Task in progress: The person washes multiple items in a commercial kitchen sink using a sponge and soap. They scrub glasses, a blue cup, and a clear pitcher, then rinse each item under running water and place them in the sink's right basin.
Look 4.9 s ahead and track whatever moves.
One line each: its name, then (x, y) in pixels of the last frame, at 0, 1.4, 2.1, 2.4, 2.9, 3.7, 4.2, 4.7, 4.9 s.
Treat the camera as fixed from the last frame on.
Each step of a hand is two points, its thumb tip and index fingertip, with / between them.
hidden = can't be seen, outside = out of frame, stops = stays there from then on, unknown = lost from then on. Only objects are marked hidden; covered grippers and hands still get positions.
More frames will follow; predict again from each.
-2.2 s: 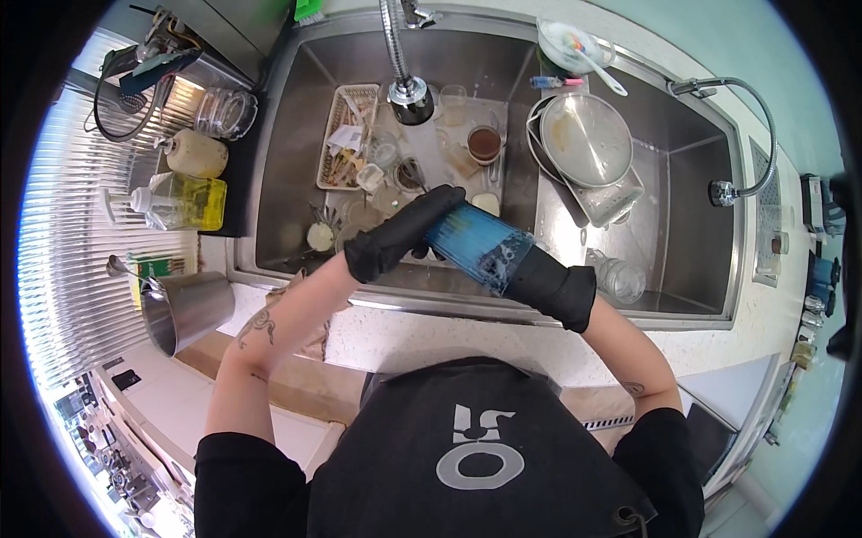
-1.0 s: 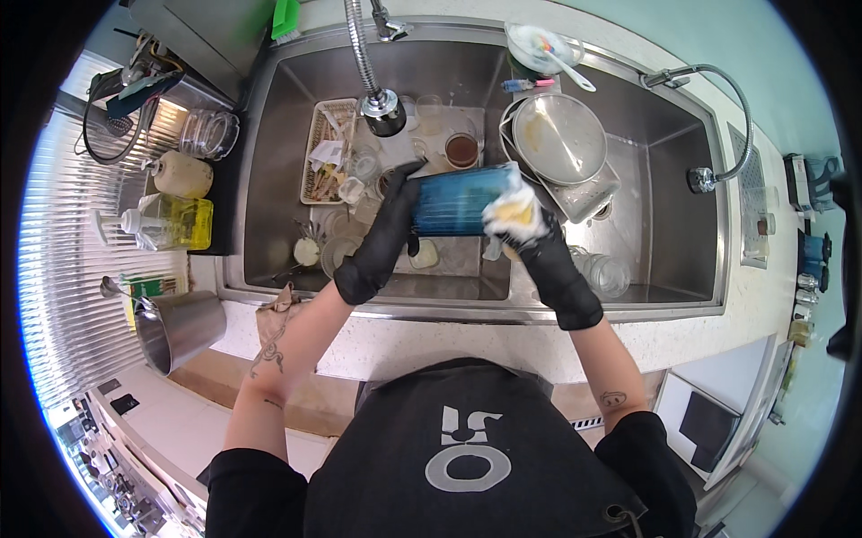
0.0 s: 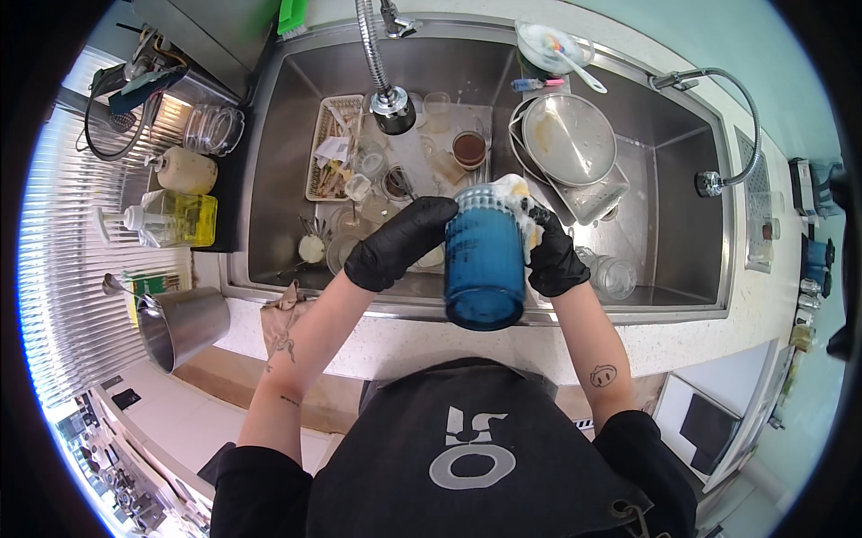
blue ribbed cup: (485, 260) (462, 179) (467, 172) (473, 179) (498, 223) (459, 175) (495, 171) (480, 216) (605, 239)
yellow and green sponge: (519, 204) (526, 170) (532, 171) (548, 181) (528, 206) (515, 172) (517, 208) (546, 238) (652, 270)
left hand: (449, 204)/(473, 205) (420, 181)/(430, 169) (413, 182)/(422, 166) (429, 194)/(427, 172) (462, 233)/(465, 205) (429, 165)/(456, 156) (443, 166)/(478, 159) (484, 235)/(491, 206) (443, 209)/(446, 203)
right hand: (521, 210)/(501, 195) (530, 164)/(522, 145) (537, 166)/(518, 148) (545, 188)/(540, 166) (516, 196)/(489, 189) (484, 197)/(522, 147) (531, 173)/(517, 158) (551, 233)/(539, 221) (640, 269)/(642, 250)

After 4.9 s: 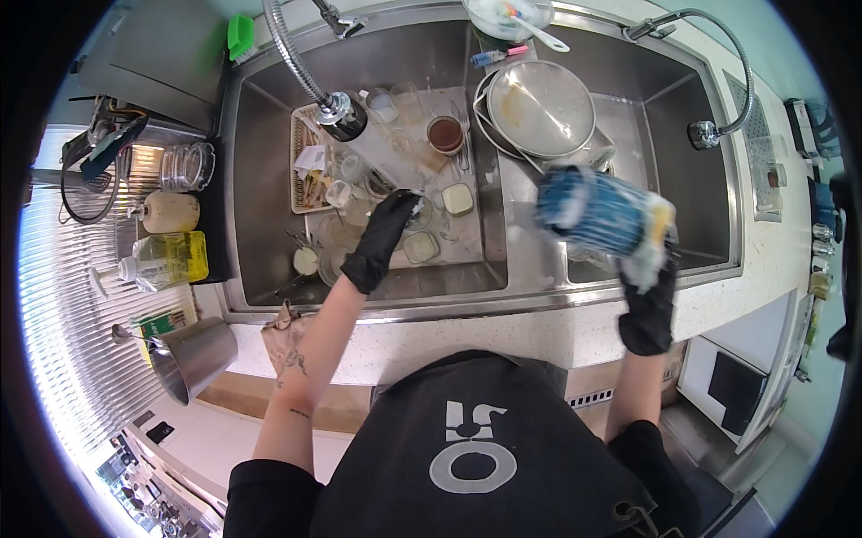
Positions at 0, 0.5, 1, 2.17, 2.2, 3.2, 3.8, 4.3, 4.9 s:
blue ribbed cup: (597, 211) (678, 215) (590, 207) hidden hidden hidden hidden hidden hidden
yellow and green sponge: (652, 239) (706, 235) hidden (668, 199) (671, 195) (503, 7) outside (561, 102) (527, 139)
tall clear glass: (458, 199) (470, 193) (470, 191) (413, 192) (409, 186) (366, 149) (370, 166) (354, 144) (380, 182)
left hand: (421, 203)/(425, 196) (458, 222)/(453, 180) (459, 217)/(453, 181) (405, 182)/(411, 170) (406, 177)/(406, 163) (401, 152)/(370, 137) (403, 161)/(377, 138) (390, 146)/(354, 125) (363, 166)/(381, 157)
right hand: (639, 239)/(639, 218) (716, 228)/(707, 219) (587, 188)/(592, 188) (686, 202)/(675, 187) (686, 199)/(677, 184) outside outside (603, 106)/(593, 89) (566, 149)/(555, 135)

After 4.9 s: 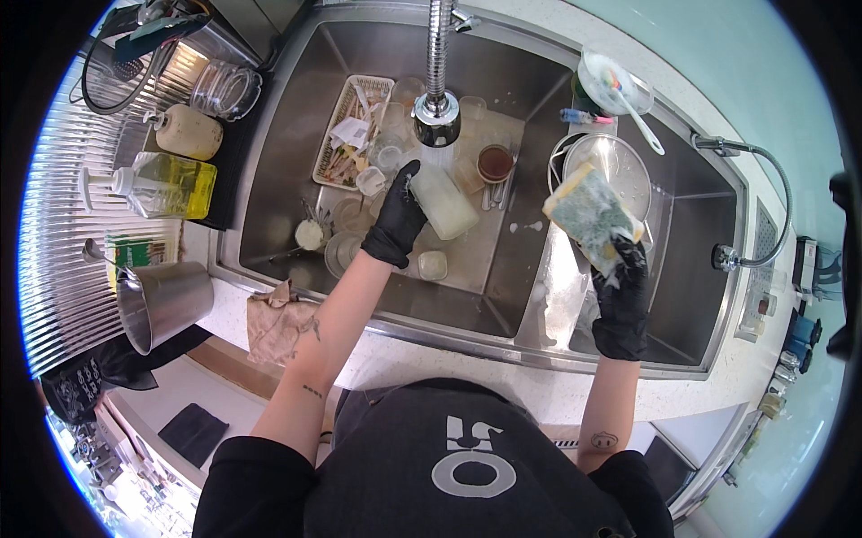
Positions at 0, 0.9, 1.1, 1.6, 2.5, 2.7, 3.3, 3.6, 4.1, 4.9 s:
yellow and green sponge: (591, 215) (495, 277) (498, 278) (500, 278) (507, 278) (491, 295) (485, 272) (487, 268) (487, 265) (524, 303)
tall clear glass: (442, 202) (445, 285) (477, 262) (485, 259) (504, 274) (492, 289) (478, 265) (494, 267) (494, 260) (483, 290)
left hand: (414, 169)/(432, 166) (464, 256)/(486, 249) (447, 223)/(460, 244) (461, 226)/(472, 224) (462, 233)/(482, 236) (458, 245)/(472, 240) (442, 228)/(452, 211) (468, 220)/(474, 235) (466, 212)/(477, 227) (477, 241)/(480, 256)
right hand: (624, 241)/(615, 221) (505, 292)/(496, 265) (500, 300)/(496, 275) (499, 292)/(499, 263) (523, 312)/(527, 293) (495, 330)/(490, 302) (497, 285)/(484, 267) (489, 305)/(488, 291) (491, 298)/(494, 263) (536, 325)/(528, 296)

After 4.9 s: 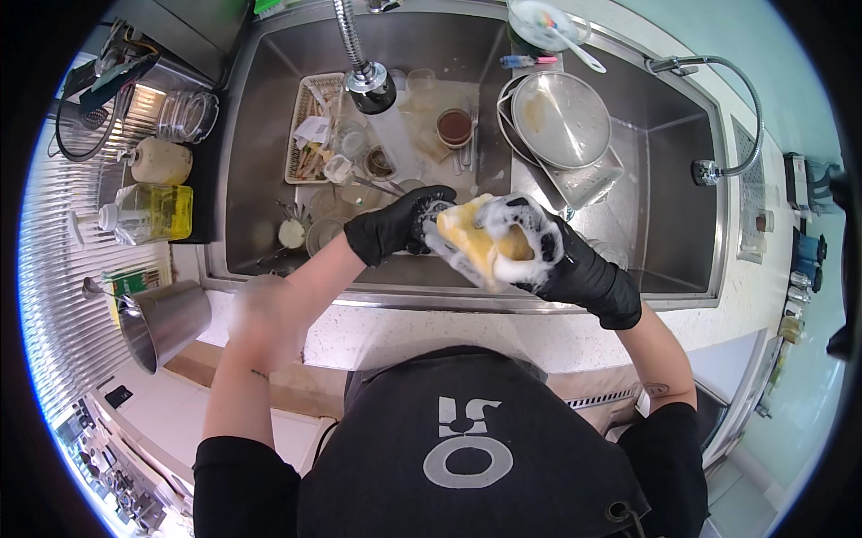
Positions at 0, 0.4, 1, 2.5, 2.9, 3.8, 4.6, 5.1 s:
yellow and green sponge: (485, 237) (518, 198) (571, 184) (636, 200) (667, 200) (660, 206) (618, 205) (605, 208)
tall clear glass: (461, 246) (477, 217) (535, 201) hidden hidden hidden hidden hidden
tall clear glass: hidden hidden hidden (434, 182) (382, 133) (399, 147) (406, 175) (380, 146)
left hand: (443, 199)/(451, 214) (438, 179)/(455, 174) (493, 182)/(496, 147) (423, 194)/(408, 157) (399, 143)/(371, 114) (394, 143)/(375, 118) (396, 146)/(391, 137) (397, 149)/(364, 122)
right hand: (502, 256)/(489, 229) (533, 193)/(519, 178) (580, 188)/(562, 175) (625, 202)/(625, 191) (664, 204)/(667, 192) (661, 233)/(672, 216) (631, 228)/(632, 211) (631, 228)/(622, 215)

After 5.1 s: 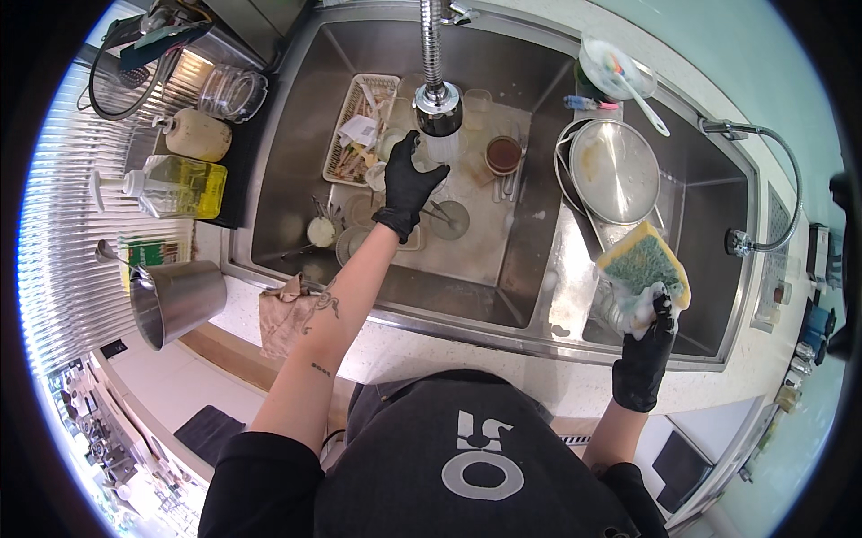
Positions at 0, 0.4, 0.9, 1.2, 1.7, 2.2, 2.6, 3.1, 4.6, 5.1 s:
yellow and green sponge: (642, 269) (615, 248) (523, 178) (492, 254) (506, 255) (499, 263) (500, 249) (507, 244) (561, 237) (529, 224)
tall clear glass: (428, 161) (439, 186) (464, 248) (455, 281) (486, 244) (505, 255) (500, 244) (505, 239) (501, 216) (496, 217)
left hand: (446, 169)/(417, 134) (439, 165)/(426, 146) (454, 198)/(482, 208) (483, 228)/(501, 225) (451, 209)/(467, 217) (471, 219)/(476, 207) (473, 211)/(479, 214) (479, 196)/(485, 199) (467, 183)/(474, 196) (498, 217)/(490, 193)
right hand: (664, 294)/(657, 279) (651, 289)/(635, 277) (530, 189)/(532, 176) (510, 244)/(501, 228) (504, 272)/(521, 231) (501, 284)/(491, 263) (504, 272)/(498, 247) (506, 260)/(503, 242) (574, 247)/(583, 225) (510, 247)/(524, 215)

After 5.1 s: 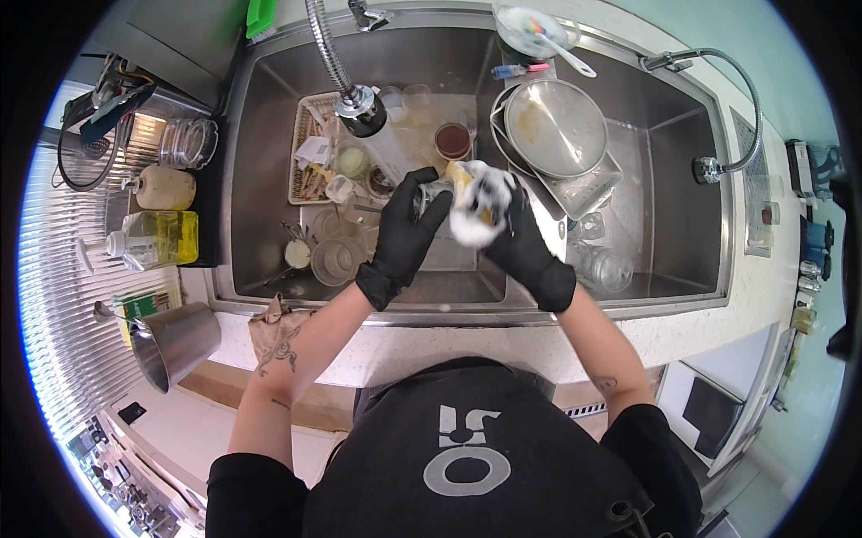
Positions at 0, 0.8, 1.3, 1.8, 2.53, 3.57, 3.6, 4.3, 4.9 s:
yellow and green sponge: (474, 198) (506, 142) (517, 185) (540, 224) (712, 238) (610, 234) (610, 237) (509, 169) (466, 160)
tall clear glass: (442, 199) (451, 171) (448, 188) (478, 215) (680, 207) (588, 236) (588, 239) (609, 235) (609, 235)
metal spoon: (368, 209) (368, 209) (368, 209) (368, 209) hidden (394, 220) (395, 218) (485, 171) (454, 237)
left hand: (443, 198)/(432, 178) (403, 178)/(423, 175) (415, 190)/(406, 163) (442, 211)/(450, 199) (397, 217)/(398, 206) (382, 229)/(380, 232) (382, 230)/(380, 233) (472, 207)/(484, 205) (461, 208)/(474, 214)
right hand: (461, 224)/(467, 190) (488, 171)/(515, 129) (511, 195)/(509, 172) (528, 221)/(523, 210) (712, 230)/(708, 221) (604, 230)/(600, 233) (605, 229)/(602, 233) (519, 197)/(511, 174) (474, 157)/(470, 137)

